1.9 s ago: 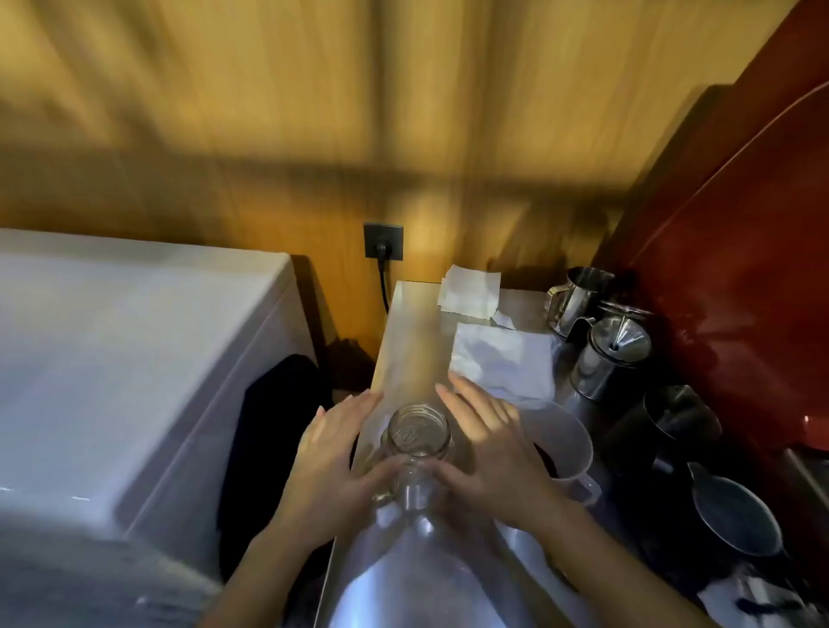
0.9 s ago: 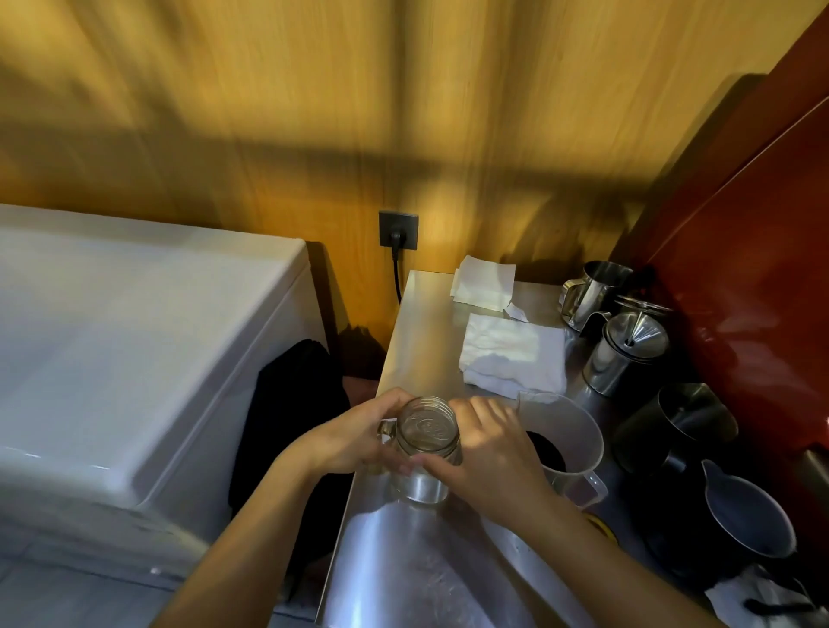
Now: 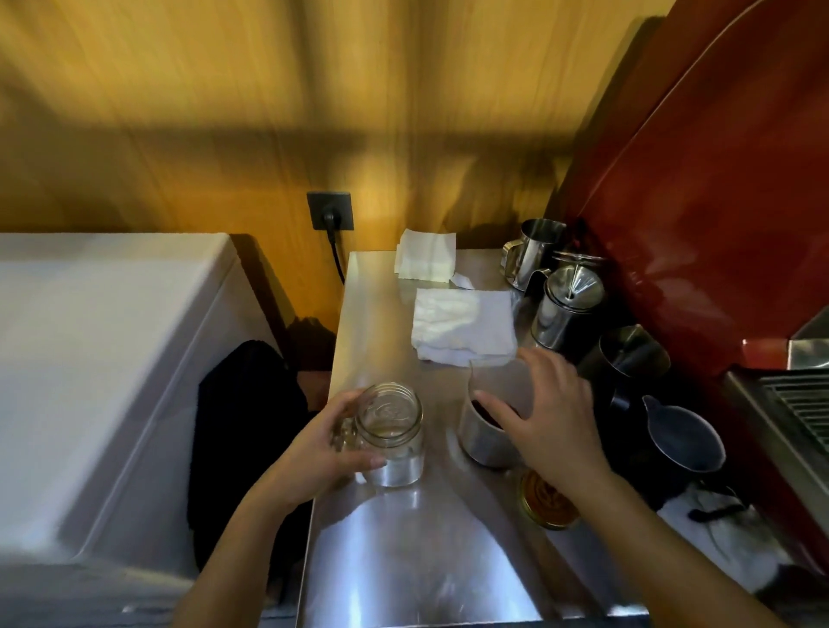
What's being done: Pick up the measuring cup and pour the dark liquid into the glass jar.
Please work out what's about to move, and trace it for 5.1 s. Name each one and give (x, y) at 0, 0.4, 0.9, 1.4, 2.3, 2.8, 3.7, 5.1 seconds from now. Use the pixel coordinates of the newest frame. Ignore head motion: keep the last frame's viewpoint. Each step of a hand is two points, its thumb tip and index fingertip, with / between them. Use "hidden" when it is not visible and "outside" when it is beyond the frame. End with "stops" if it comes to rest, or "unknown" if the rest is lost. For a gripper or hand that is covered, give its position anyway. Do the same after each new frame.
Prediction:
translucent plastic measuring cup: (496, 414) (496, 414) (481, 399) (467, 393) (461, 365) (440, 364) (407, 372) (357, 361)
glass mason jar with handle: (389, 434) (389, 434) (390, 434) (392, 434) (420, 435) stops
left hand: (386, 466)/(381, 395) (389, 472)/(380, 399) (392, 469)/(380, 400) (399, 467)/(383, 400) (437, 463)/(407, 400) stops
right hand: (475, 389)/(512, 350) (494, 443)/(545, 374) (517, 416)/(527, 430) (536, 371)/(522, 374) (495, 322)/(491, 314) (449, 329)/(449, 319) (410, 356)/(416, 339) (412, 363)/(427, 345)

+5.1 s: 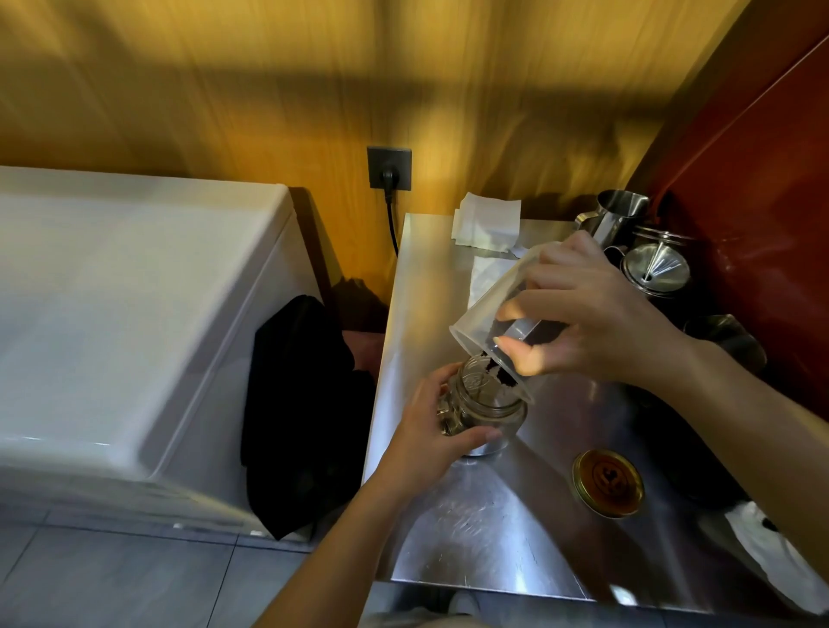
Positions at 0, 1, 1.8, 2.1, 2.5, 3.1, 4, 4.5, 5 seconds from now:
glass mason jar with handle: (486, 407) (485, 406) (484, 406) (485, 406) (484, 407) (482, 406) (479, 408) (478, 411) (473, 420)
right hand: (494, 330)/(509, 313) (494, 329)/(522, 324) (492, 329)/(518, 322) (486, 334)/(515, 327) (484, 335)/(514, 327) (485, 333)/(514, 326) (486, 342)/(513, 333) (486, 352)/(514, 341) (496, 369)/(509, 351)

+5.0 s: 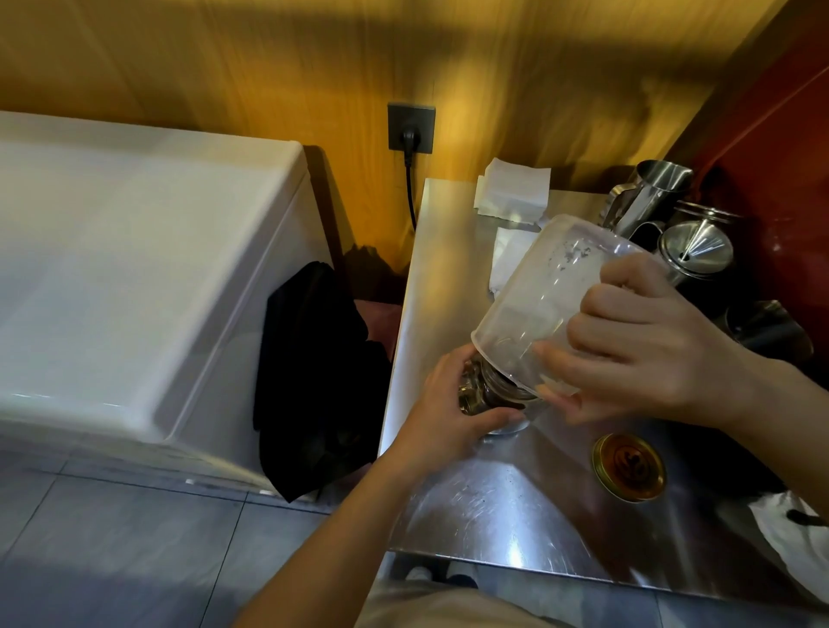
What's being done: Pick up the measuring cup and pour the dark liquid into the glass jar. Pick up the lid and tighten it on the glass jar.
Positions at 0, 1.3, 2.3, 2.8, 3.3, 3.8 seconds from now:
translucent plastic measuring cup: (553, 307) (589, 330) (672, 345) (691, 353) (709, 358) (709, 358)
glass mason jar with handle: (497, 399) (492, 403) (512, 384) stops
left hand: (524, 411)/(492, 345) (520, 409)/(488, 347) (526, 415)/(496, 342) (524, 418)/(497, 345) (508, 419)/(497, 356) (521, 424)/(499, 356)
right hand: (535, 350)/(550, 331) (543, 385)/(543, 356) (694, 351)/(684, 357) (674, 371)/(673, 371) (603, 453)/(652, 426) (587, 461)/(638, 418)

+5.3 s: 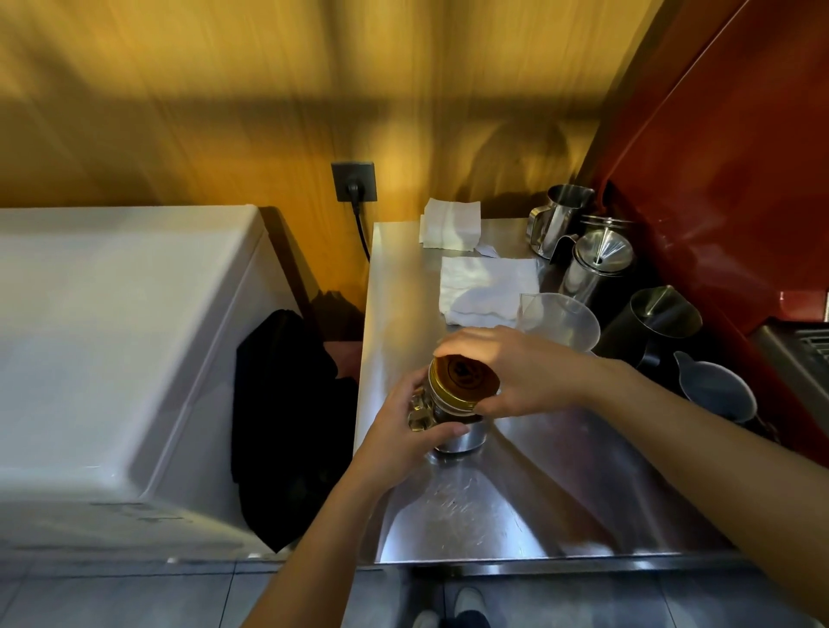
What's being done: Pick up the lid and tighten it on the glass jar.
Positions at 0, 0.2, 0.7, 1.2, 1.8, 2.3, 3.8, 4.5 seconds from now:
gold metal jar lid: (464, 379) (462, 383) (459, 378) (465, 376) (460, 383) (462, 386) (461, 390) (450, 392)
glass mason jar with handle: (455, 417) (455, 420) (456, 422) (458, 419) (457, 424) (460, 426) (456, 431) (450, 435)
left hand: (473, 426)/(452, 368) (473, 429)/(450, 370) (475, 429)/(449, 369) (478, 427)/(449, 367) (482, 428)/(450, 369) (480, 425)/(449, 369) (481, 448)/(461, 369) (477, 440)/(458, 376)
right hand: (468, 408)/(432, 352) (476, 407)/(430, 364) (450, 416)/(438, 337) (480, 403)/(430, 350) (470, 416)/(428, 355) (461, 425)/(427, 362) (450, 420)/(424, 371) (437, 421)/(434, 371)

